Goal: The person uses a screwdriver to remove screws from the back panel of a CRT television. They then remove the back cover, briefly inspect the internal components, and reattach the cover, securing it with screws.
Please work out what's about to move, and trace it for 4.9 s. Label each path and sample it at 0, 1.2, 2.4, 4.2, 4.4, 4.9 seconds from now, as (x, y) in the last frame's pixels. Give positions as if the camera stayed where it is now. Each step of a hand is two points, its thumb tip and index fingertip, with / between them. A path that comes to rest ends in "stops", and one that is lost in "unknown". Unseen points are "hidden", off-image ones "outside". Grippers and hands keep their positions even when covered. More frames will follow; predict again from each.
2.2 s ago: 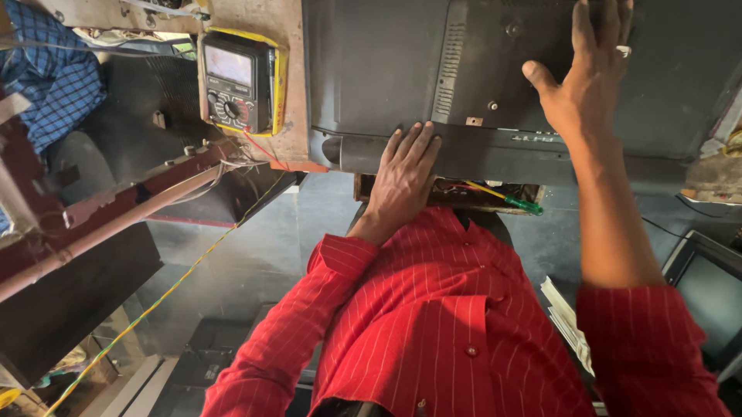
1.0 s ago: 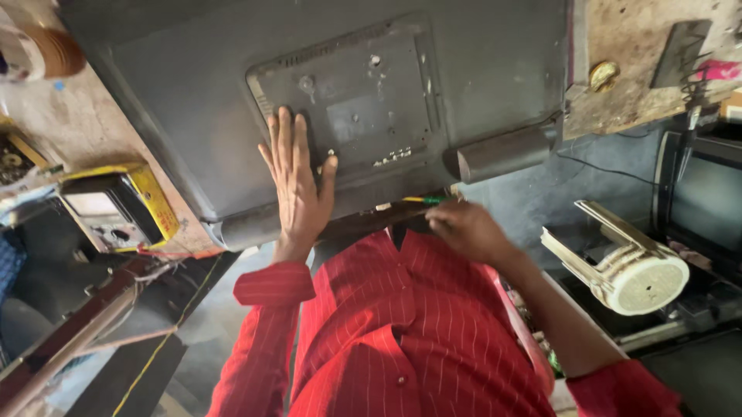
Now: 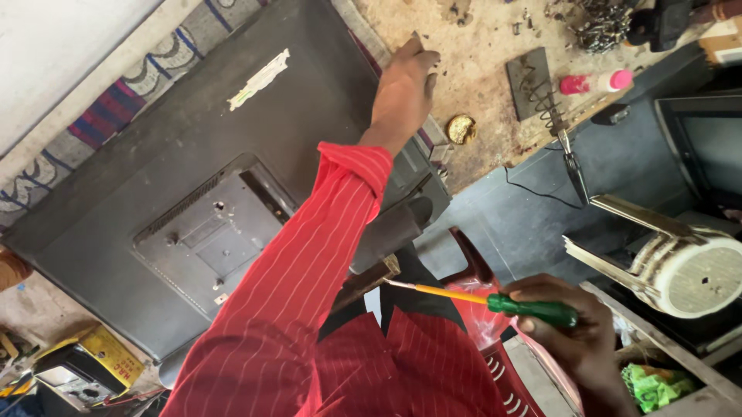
green-handled screwdriver with yellow shaft: (489, 301) (543, 182) (486, 231) (555, 163) (616, 213) (505, 228)
left hand: (430, 78)/(436, 58) (311, 244)/(316, 243) (315, 217)/(334, 219) (448, 142)/(453, 145) (458, 102)/(460, 102) (372, 175)/(390, 178)
right hand: (518, 323)/(512, 295) (600, 194)/(573, 189) (505, 271)/(515, 256) (645, 297)/(644, 270) (652, 305)/(656, 272) (539, 279)/(564, 264)

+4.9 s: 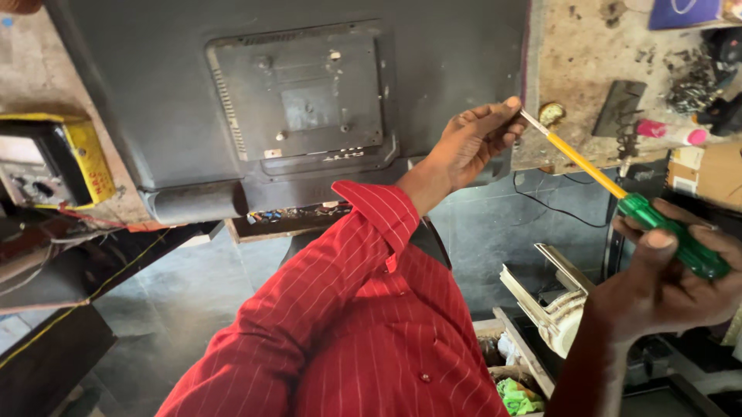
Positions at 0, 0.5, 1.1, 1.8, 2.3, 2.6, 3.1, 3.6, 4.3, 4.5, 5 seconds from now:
green-handled screwdriver with yellow shaft: (623, 195) (520, 170) (448, 137) (419, 113) (412, 113) (414, 115) (405, 124) (411, 117) (420, 116) (406, 111) (405, 108)
left hand: (512, 102)/(520, 115) (434, 110)/(441, 117) (419, 109)/(429, 112) (404, 183)/(412, 166) (340, 218)/(348, 201) (337, 212)/(348, 201) (344, 209)/(351, 202) (351, 205)/(360, 200) (347, 210)/(358, 202) (339, 205)/(349, 200) (303, 209)/(311, 213)
right hand: (668, 234)/(693, 229) (554, 191)/(582, 188) (468, 148)/(490, 141) (421, 118)/(451, 82) (412, 113)/(442, 71) (404, 111)/(432, 71) (404, 121)/(423, 83) (415, 120)/(428, 90) (429, 96)/(450, 96) (442, 124)/(441, 101) (434, 114)/(433, 99)

